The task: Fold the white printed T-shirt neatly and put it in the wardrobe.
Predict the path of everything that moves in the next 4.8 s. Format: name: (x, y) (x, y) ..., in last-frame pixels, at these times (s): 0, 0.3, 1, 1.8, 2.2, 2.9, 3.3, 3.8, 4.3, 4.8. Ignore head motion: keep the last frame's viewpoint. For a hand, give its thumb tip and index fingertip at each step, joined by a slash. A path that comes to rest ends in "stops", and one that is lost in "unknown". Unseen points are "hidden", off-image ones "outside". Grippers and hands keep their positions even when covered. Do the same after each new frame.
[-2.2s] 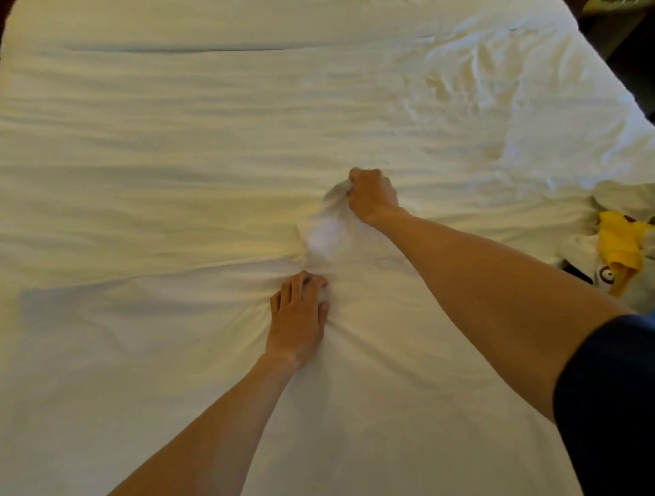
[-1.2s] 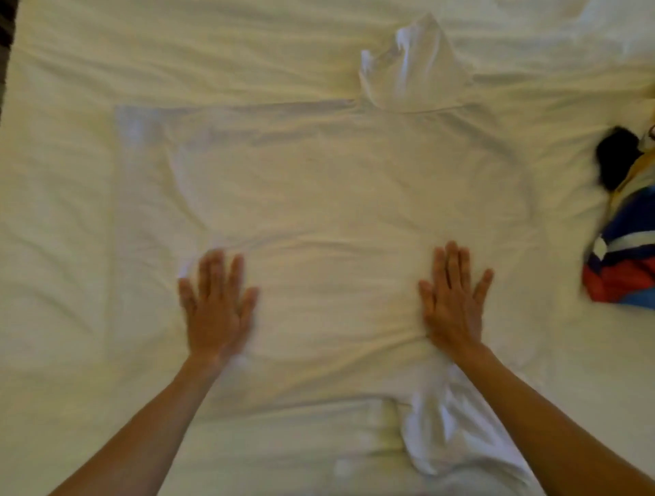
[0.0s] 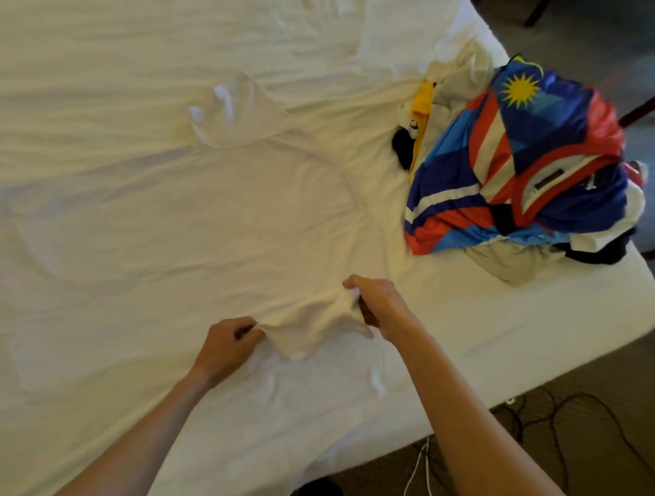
white printed T-shirt: (194, 261) (198, 248) (194, 233) (197, 238) (195, 238) (162, 242) (163, 238) (163, 236) (168, 244) (163, 239)
left hand: (261, 329)/(259, 343) (241, 279)/(243, 284) (261, 233)/(256, 237) (222, 269)/(216, 256) (119, 353)/(115, 332) (9, 356)/outside outside outside (232, 239)/(222, 231) (245, 195)/(245, 184)
right hand: (343, 285)/(343, 297) (337, 238)/(333, 233) (359, 230)/(360, 228) (283, 277)/(271, 262) (192, 298)/(174, 285) (173, 272)/(174, 276) (168, 280)/(175, 265) (185, 267)/(185, 250) (319, 223)/(323, 205) (331, 217)/(336, 225)

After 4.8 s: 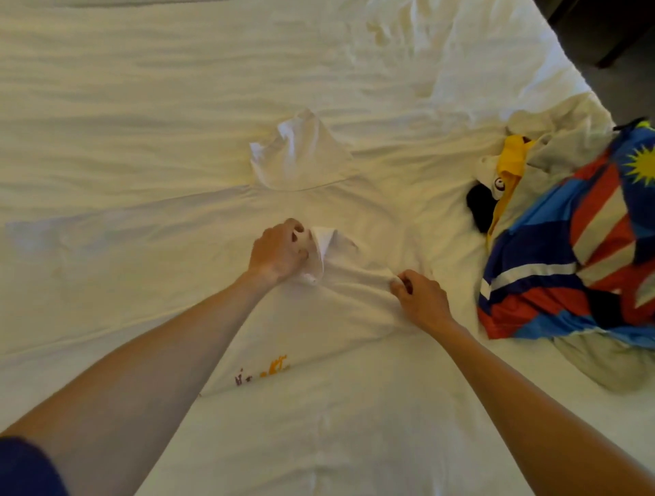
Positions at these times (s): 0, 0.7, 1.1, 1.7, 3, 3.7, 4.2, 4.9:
white printed T-shirt: (210, 291) (233, 286) (237, 285) (214, 288) (215, 290) (218, 291) (222, 288) (224, 295)
left hand: (302, 249)/(302, 236) (347, 372)/(347, 349) (333, 367)/(351, 344) (318, 280)/(310, 269) (317, 339)/(317, 337) (321, 347)/(321, 348) (312, 322)/(313, 315) (230, 329)/(214, 301)
right hand: (393, 281)/(398, 290) (433, 324)/(436, 311) (444, 316)/(446, 323) (359, 250)/(362, 231) (381, 290)/(386, 305) (396, 302)/(399, 291) (339, 311)/(332, 287) (360, 310)/(365, 279)

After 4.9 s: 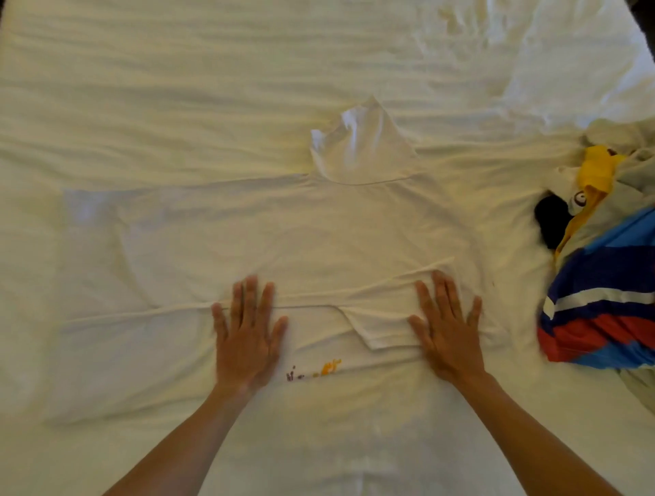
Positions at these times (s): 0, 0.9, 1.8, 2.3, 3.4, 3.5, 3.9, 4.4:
white printed T-shirt: (276, 286) (282, 279) (273, 300) (266, 306) (274, 293) (272, 290) (289, 286) (291, 289)
left hand: (280, 322)/(264, 290) (125, 215)/(134, 186) (92, 317)/(95, 308) (284, 247)/(287, 236) (377, 335)/(384, 311) (386, 328)/(389, 302) (385, 309)/(385, 307) (411, 336)/(403, 311)
right hand: (415, 317)/(421, 284) (261, 198)/(248, 172) (276, 281)/(268, 272) (354, 191)/(358, 165) (438, 307)/(437, 275) (433, 300)/(434, 274) (449, 294)/(440, 290) (471, 219)/(465, 241)

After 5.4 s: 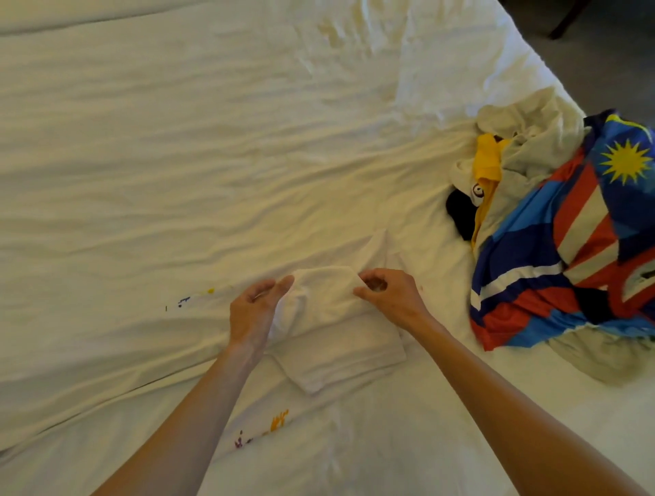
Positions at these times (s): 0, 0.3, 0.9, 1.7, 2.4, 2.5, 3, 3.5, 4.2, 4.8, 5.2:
white printed T-shirt: (205, 368) (201, 367) (204, 363) (207, 363) (213, 369) (213, 369) (224, 367) (209, 377) (181, 401) (257, 366) (272, 360)
left hand: (292, 280)/(280, 284) (290, 311)/(271, 291) (269, 307)/(261, 304) (281, 323)/(274, 294) (240, 341)/(223, 311) (197, 352)/(172, 325) (81, 388)/(56, 360) (0, 424)/(13, 391) outside (142, 325)/(116, 333) (158, 316)/(165, 300)
right hand: (353, 287)/(356, 280) (337, 268)/(362, 286) (356, 258)/(354, 252) (331, 291)/(342, 257) (301, 329)/(300, 295) (292, 328)/(290, 294) (253, 331)/(257, 297) (172, 383)/(187, 340) outside (188, 452)/(181, 442) (208, 442)/(210, 419)

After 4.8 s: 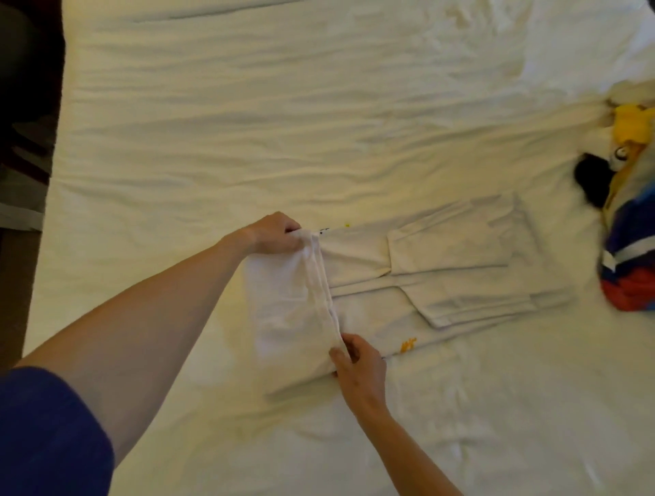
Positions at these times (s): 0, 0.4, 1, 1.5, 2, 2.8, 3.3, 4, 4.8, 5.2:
white printed T-shirt: (399, 286) (410, 285) (408, 281) (375, 294) (427, 283) (453, 279) (444, 279) (383, 311) (391, 344) (403, 359)
left hand: (297, 242)/(285, 241) (309, 238)/(312, 228) (227, 291)/(260, 274) (215, 244)/(220, 245) (435, 210)/(430, 208) (476, 202)/(465, 184) (417, 208)/(403, 221) (325, 333)/(319, 362) (336, 328)/(305, 328) (395, 315)/(392, 315)
right hand: (333, 351)/(330, 340) (352, 344)/(353, 327) (272, 357)/(278, 358) (251, 362)/(251, 368) (481, 311)/(486, 316) (540, 298)/(551, 302) (423, 329)/(426, 322) (442, 337)/(441, 344) (451, 357)/(452, 358) (466, 391)/(464, 391)

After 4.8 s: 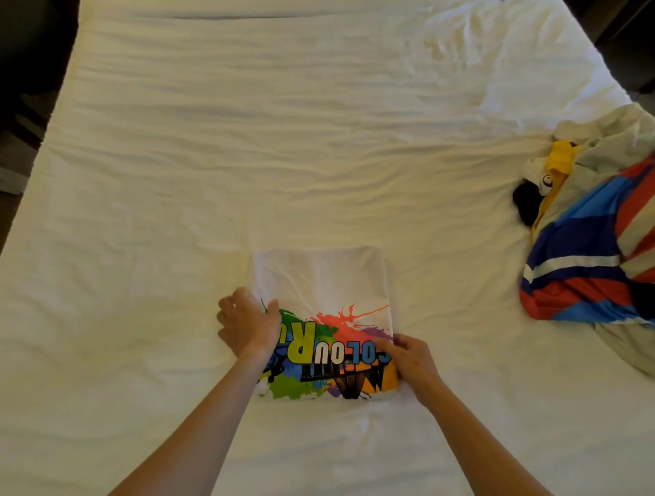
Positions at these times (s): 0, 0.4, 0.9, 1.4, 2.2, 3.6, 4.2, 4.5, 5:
white printed T-shirt: (322, 322) (328, 335) (328, 332) (353, 327) (294, 352) (291, 340) (291, 348) stops
left hand: (274, 302)/(248, 300) (327, 295)/(325, 295) (401, 292)/(383, 288) (399, 267)/(392, 279) (213, 313)/(222, 313) (222, 328)/(221, 352) (227, 357)/(222, 397) (212, 367)/(217, 386) (217, 383)/(212, 420)
right hand: (372, 340)/(375, 342) (380, 370)/(380, 370) (394, 385)/(382, 375) (387, 374)/(381, 366) (243, 401)/(242, 375) (353, 293)/(355, 309) (353, 348)/(365, 383) (357, 353)/(364, 388) (368, 371)/(369, 396)

